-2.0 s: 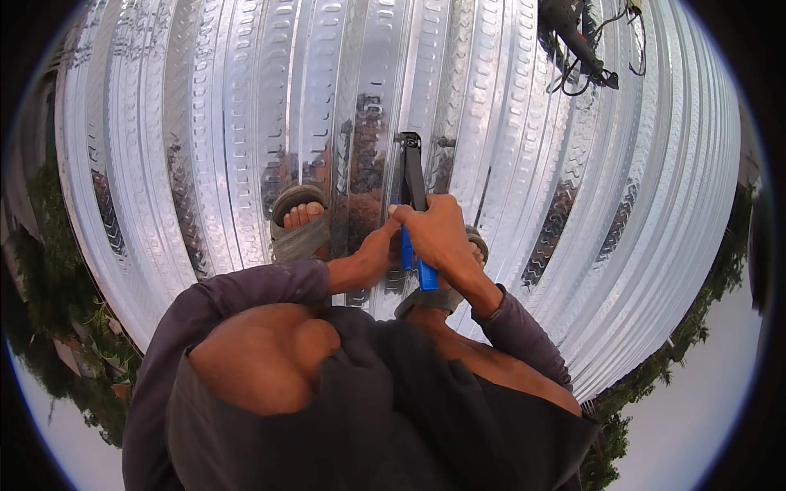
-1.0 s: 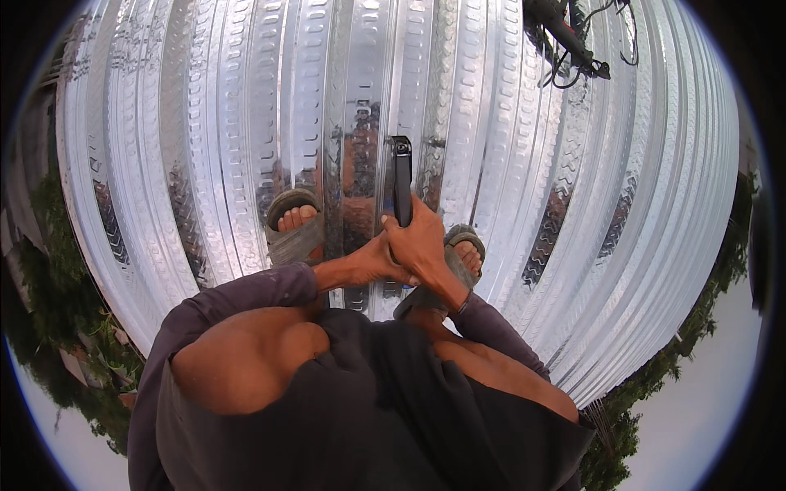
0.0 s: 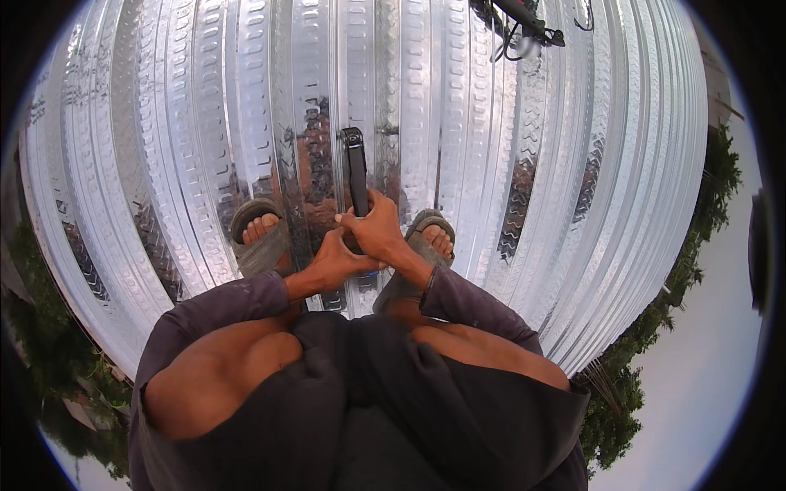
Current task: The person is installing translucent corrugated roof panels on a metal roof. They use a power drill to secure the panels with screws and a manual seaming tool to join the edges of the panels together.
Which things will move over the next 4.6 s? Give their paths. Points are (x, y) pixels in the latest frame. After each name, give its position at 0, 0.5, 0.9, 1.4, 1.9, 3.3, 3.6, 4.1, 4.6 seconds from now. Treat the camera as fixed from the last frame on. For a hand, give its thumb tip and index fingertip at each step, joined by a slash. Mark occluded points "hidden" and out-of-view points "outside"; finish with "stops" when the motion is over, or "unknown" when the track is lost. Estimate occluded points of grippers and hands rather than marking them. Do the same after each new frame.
hand rivet gun with blue grips: (357, 182) (429, 149) (365, 67) outside hidden hidden hidden hidden hidden
black corded power drill: (516, 11) (516, 11) (516, 11) (516, 11) outside (550, 0) hidden hidden hidden
left hand: (379, 267)/(370, 235) (375, 226)/(394, 230) (316, 60)/(396, 84) outside/(247, 4) unknown
right hand: (342, 218)/(354, 207) (455, 175)/(441, 162) (371, 81)/(381, 100) outside (519, 36)/(535, 17) (596, 14)/outside unknown

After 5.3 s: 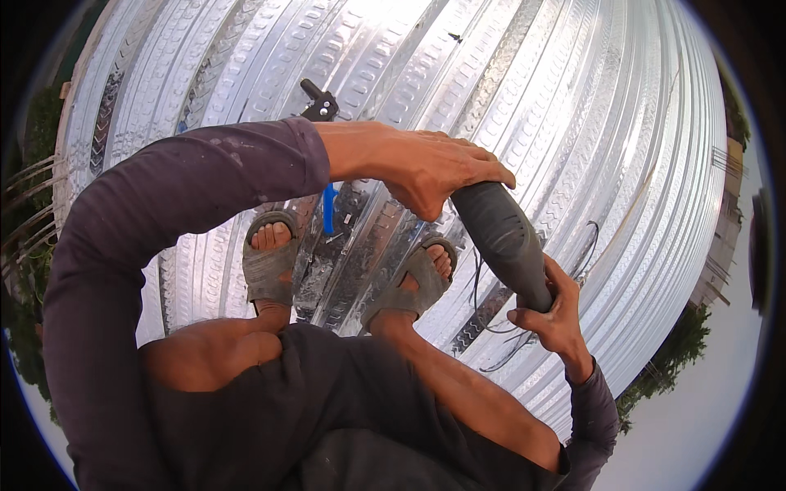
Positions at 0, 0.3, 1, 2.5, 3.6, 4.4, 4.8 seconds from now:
black corded power drill: (501, 233) (510, 194) (511, 176) (559, 192) (558, 175) (553, 182) (550, 176)
left hand: (438, 196)/(501, 184) (451, 192)/(497, 181) (453, 180)/(496, 166) (502, 170)/(545, 157) (419, 35)/(413, 30) (348, 250)/(350, 226) (334, 243)/(349, 218)
right hand: (514, 314)/(525, 248) (536, 278)/(529, 252) (540, 258)/(536, 239) (553, 259)/(564, 237) (572, 230)/(552, 209) (559, 227)/(539, 202) (539, 218)/(524, 212)

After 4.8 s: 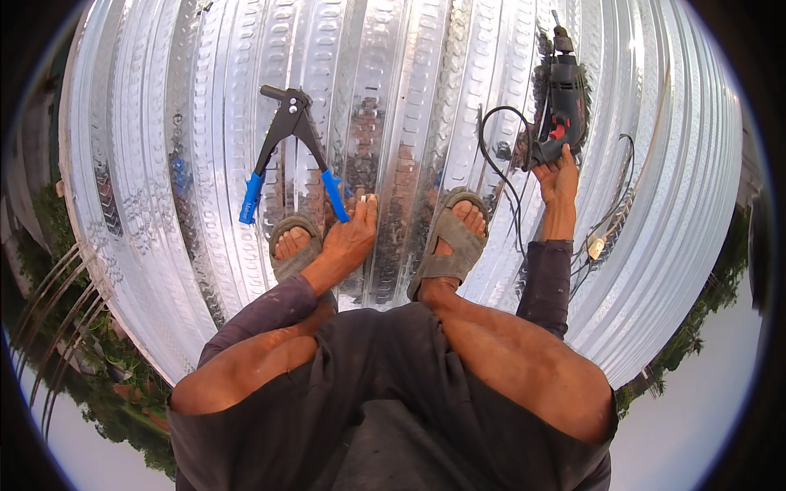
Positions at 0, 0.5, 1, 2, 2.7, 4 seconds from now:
hand rivet gun with blue grips: (292, 135) (292, 135) (292, 135) (292, 135) (292, 135) (435, 183)
small silver rivet: (365, 198) (366, 199) (367, 201) (408, 98) (408, 104) hidden
left hand: (362, 226)/(368, 197) (364, 219)/(365, 207) (350, 258)/(351, 251) (353, 255)/(349, 253) (355, 262)/(354, 255) (407, 141)/(428, 148)
right hand: (567, 143)/(550, 141) (479, 153)/(492, 135) (372, 206)/(374, 201) (418, 95)/(418, 95) (407, 108)/(410, 96) (477, 186)/(462, 181)

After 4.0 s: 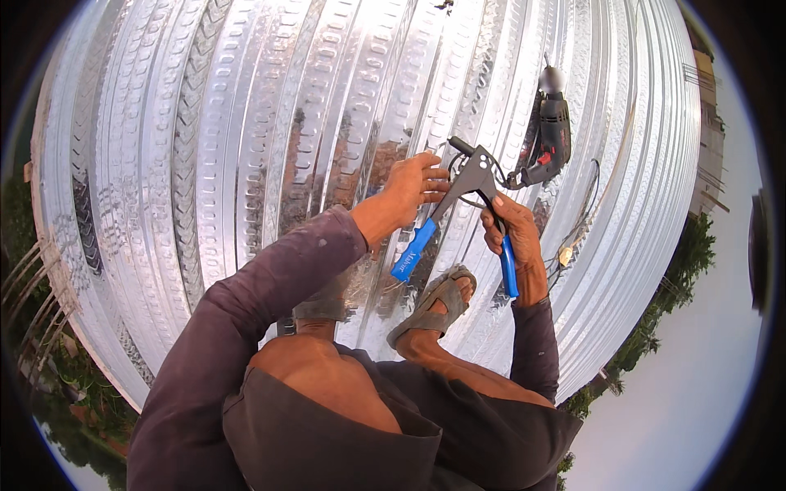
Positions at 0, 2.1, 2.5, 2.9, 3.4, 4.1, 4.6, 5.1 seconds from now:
hand rivet gun with blue grips: (469, 193) (463, 164) (460, 161) (447, 154) (436, 162) (440, 155) (429, 153) (436, 156)
left hand: (430, 154)/(440, 162) (431, 118)/(445, 124) (429, 116)/(444, 121) (425, 175)/(437, 201) (412, 186)/(429, 196) (407, 181)/(420, 207) (412, 194)/(427, 197) (412, 183)/(429, 186)
right hand: (499, 197)/(480, 193) (473, 162)/(473, 170) (469, 157)/(473, 171) (449, 148)/(458, 160) (409, 182)/(424, 185) (437, 174)/(452, 191) (410, 172)/(426, 171) (421, 172)/(435, 181)

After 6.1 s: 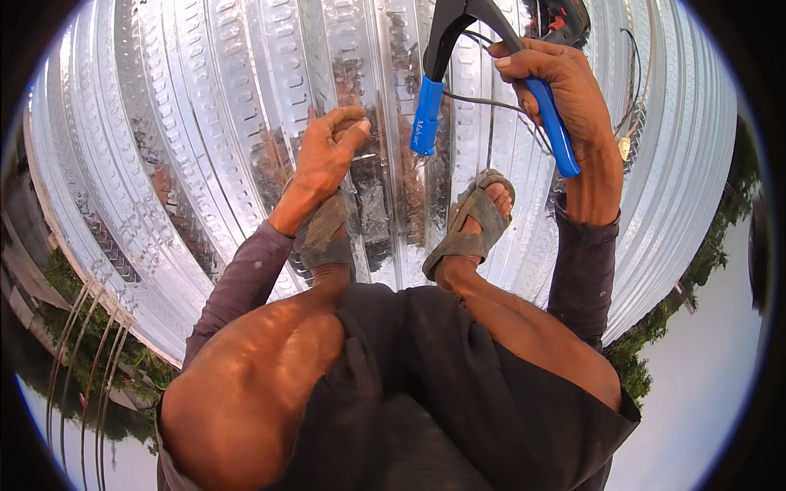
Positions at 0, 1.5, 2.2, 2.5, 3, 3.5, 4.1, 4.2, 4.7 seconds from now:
hand rivet gun with blue grips: (473, 25) outside hidden hidden hidden outside outside stops
black corded power drill: (565, 18) (565, 18) (565, 18) outside outside hidden hidden hidden hidden
left hand: (376, 132)/(373, 121) (355, 50)/(378, 41) unknown
right hand: (505, 59)/(494, 57) (553, 102)/(533, 64) unknown

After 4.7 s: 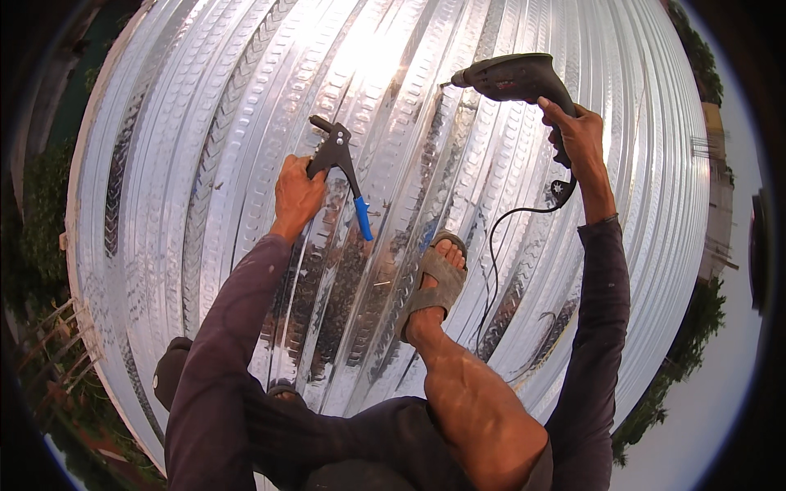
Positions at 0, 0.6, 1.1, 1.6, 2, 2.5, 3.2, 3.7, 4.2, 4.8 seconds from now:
hand rivet gun with blue grips: (336, 164) (345, 161) (343, 164) (342, 141) (373, 88) (370, 101) stops
black corded power drill: (518, 79) (507, 71) (499, 67) (504, 76) (516, 69) (521, 62) (506, 56) (507, 46) (515, 47) (524, 53)
left hand: (321, 168)/(314, 161) (333, 167)/(325, 162) (329, 175)/(324, 163) (328, 145)/(321, 136) (364, 92)/(349, 92) (359, 102)/(349, 102) (360, 102)/(351, 98) (358, 100)/(348, 100) stops
right hand: (539, 101)/(548, 116) (546, 95)/(558, 89) (531, 88)/(539, 97) (533, 106)/(542, 114) (541, 91)/(541, 103) (557, 73)/(556, 86) (545, 73)/(554, 70) (548, 54)/(555, 61) (556, 52)/(565, 62) (564, 57)/(566, 72)

